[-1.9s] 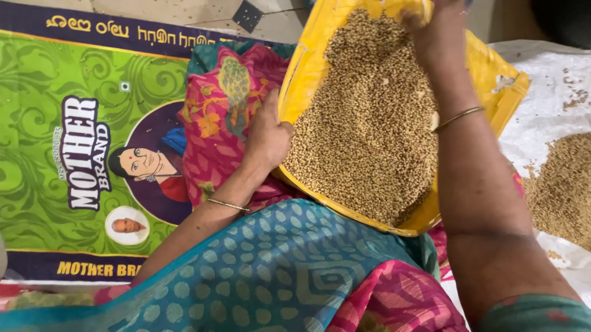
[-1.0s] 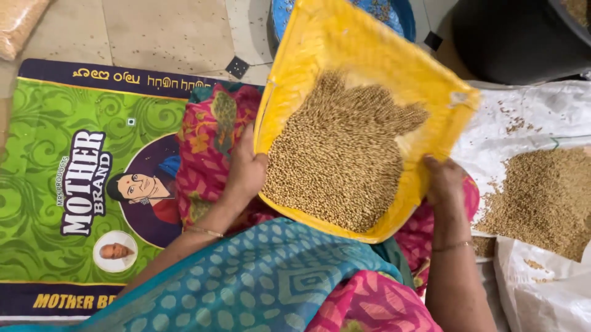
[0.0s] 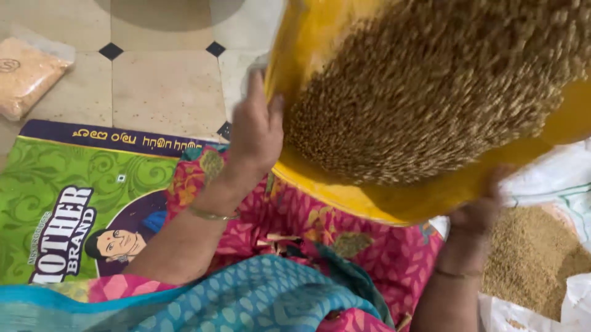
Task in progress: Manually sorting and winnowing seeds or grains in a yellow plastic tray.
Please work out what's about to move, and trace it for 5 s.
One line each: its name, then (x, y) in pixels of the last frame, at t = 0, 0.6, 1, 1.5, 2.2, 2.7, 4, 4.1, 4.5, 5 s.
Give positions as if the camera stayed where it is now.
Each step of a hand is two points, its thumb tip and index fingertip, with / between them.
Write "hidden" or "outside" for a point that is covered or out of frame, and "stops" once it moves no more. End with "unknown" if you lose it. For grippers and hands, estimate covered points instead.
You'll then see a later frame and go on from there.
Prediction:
yellow plastic winnowing tray: (429, 92) (423, 103) (334, 175) (334, 168) (336, 186) (336, 164) (337, 178) (339, 189) (390, 122) (407, 125)
batch of tan seeds: (429, 92) (423, 98) (332, 187) (340, 173) (335, 198) (353, 172) (341, 190) (336, 199) (424, 115) (424, 114)
left hand: (280, 96)/(268, 69) (266, 96)/(254, 65) (251, 170)/(244, 160) (252, 168)/(246, 154) (253, 171)/(248, 161) (256, 163)/(251, 147) (258, 164)/(253, 155) (255, 176)/(249, 167) (278, 131)/(272, 114) (269, 130)/(259, 107)
right hand: (505, 170)/(487, 157) (503, 163)/(479, 147) (412, 200)/(393, 199) (407, 185)/(388, 186) (410, 203)/(392, 198) (416, 192)/(400, 188) (412, 198)/(395, 194) (418, 206)/(398, 205) (447, 183)/(431, 177) (524, 190)/(489, 175)

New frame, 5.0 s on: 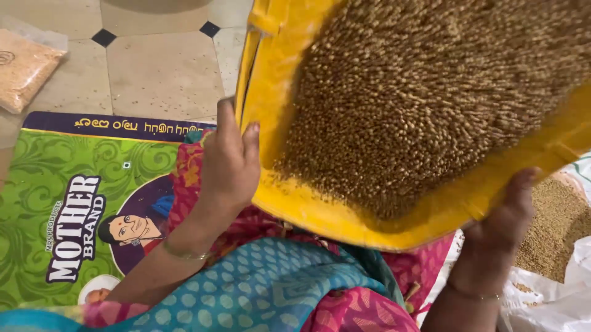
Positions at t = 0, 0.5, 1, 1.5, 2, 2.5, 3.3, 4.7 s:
yellow plastic winnowing tray: (406, 111) (369, 140) (335, 176) (345, 153) (338, 164) (337, 158) (339, 156) (343, 156)
batch of tan seeds: (425, 97) (358, 158) (335, 186) (353, 164) (335, 181) (332, 177) (330, 168) (336, 164)
left hand: (255, 125)/(243, 101) (248, 142)/(238, 120) (250, 164)/(244, 157) (259, 150)/(253, 132) (258, 171)/(248, 157) stops
right hand: (538, 174)/(499, 158) (457, 180)/(442, 183) (412, 192)/(398, 192) (418, 188)/(403, 181) (413, 191)/(425, 203) (354, 143)/(362, 141) (358, 209)/(348, 186) (280, 172)/(285, 174)

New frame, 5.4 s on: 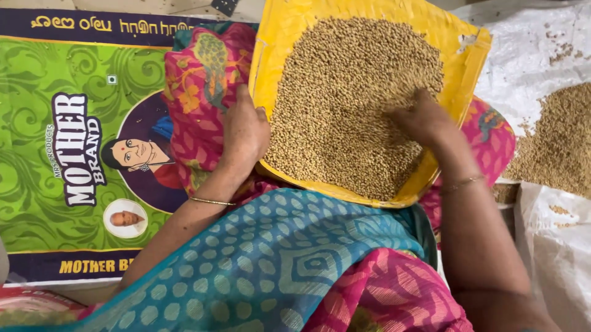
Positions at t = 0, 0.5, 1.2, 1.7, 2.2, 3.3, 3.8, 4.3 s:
batch of tan seeds: (353, 106) (352, 98) (347, 105) (344, 108) (356, 109) (355, 96) (355, 102) (356, 91)
right hand: (389, 111)/(421, 90) (310, 186)/(290, 151) (393, 69)/(392, 59) (378, 48)/(379, 48) (306, 79)/(316, 42) (299, 175)/(289, 166) (407, 137)/(394, 117) (356, 181)/(335, 169)

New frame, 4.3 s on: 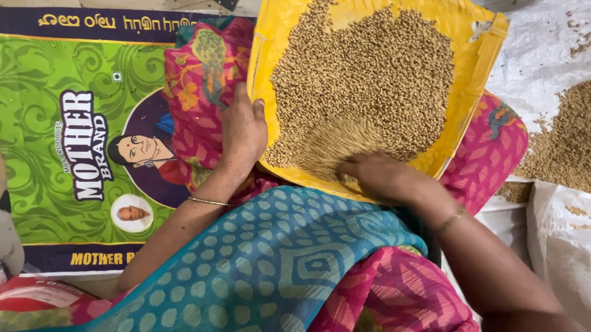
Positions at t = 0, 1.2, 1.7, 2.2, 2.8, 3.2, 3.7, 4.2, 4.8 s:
right hand: (358, 184)/(337, 171) (404, 79)/(410, 68) (341, 185)/(317, 159) (438, 103)/(457, 87) (319, 128)/(332, 75) (404, 147)/(378, 144) (443, 55)/(449, 38) (420, 84)/(421, 80) (416, 41)/(420, 29)

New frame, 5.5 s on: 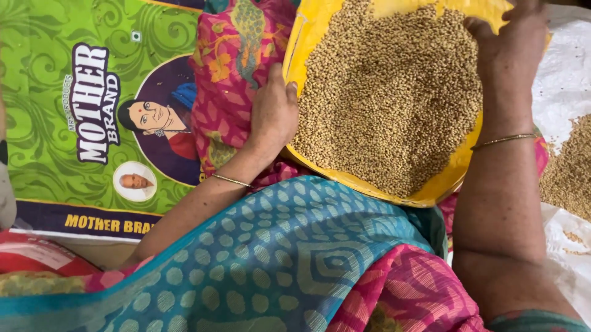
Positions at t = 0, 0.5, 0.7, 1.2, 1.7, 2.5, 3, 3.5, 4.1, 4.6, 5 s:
batch of tan seeds: (388, 100) (393, 95) (396, 89) (391, 95) (396, 93) (401, 89) (400, 92) (402, 95) (399, 96) (397, 97) (402, 95)
left hand: (294, 83)/(285, 74) (296, 81)/(288, 76) (295, 81)/(286, 75) (294, 80)/(285, 73) (296, 78)/(288, 65) (291, 76)/(283, 64) (291, 77)/(280, 60) (294, 76)/(285, 60) (294, 77)/(284, 59) (293, 77)/(281, 58) (295, 74)/(286, 56)
right hand: (468, 23)/(501, 7) (315, 98)/(336, 57) (306, 154)/(297, 125) (428, 127)/(415, 116) (350, 46)/(363, 3) (407, 163)/(384, 159) (402, 195)/(391, 195) (454, 93)/(447, 86) (434, 95)/(431, 95) (476, 60)/(463, 62) (437, 176)/(425, 172)

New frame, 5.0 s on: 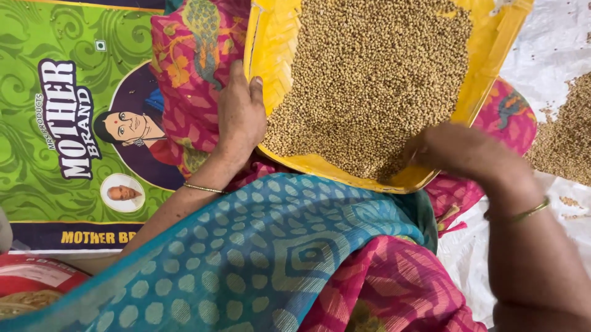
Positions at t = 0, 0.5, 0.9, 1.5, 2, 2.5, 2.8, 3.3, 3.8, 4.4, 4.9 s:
batch of tan seeds: (371, 85) (371, 87) (374, 84) (365, 75) (363, 71) (369, 65) (369, 70) stops
left hand: (258, 79)/(246, 62) (257, 78)/(247, 62) (262, 80)/(251, 66) (260, 81)/(252, 68) (260, 81)/(251, 69) (263, 83)/(252, 68) (265, 83)/(257, 70) (264, 81)/(253, 65) (264, 82)/(255, 70) stops
right hand: (415, 162)/(404, 160) (404, 124)/(371, 108) (390, 184)/(383, 184) (412, 85)/(407, 81) (384, 112)/(357, 92) (273, 138)/(274, 115) (396, 74)/(416, 38) (426, 103)/(460, 100) (433, 89)/(451, 76) (410, 65)/(438, 33) (338, 70)/(334, 69)

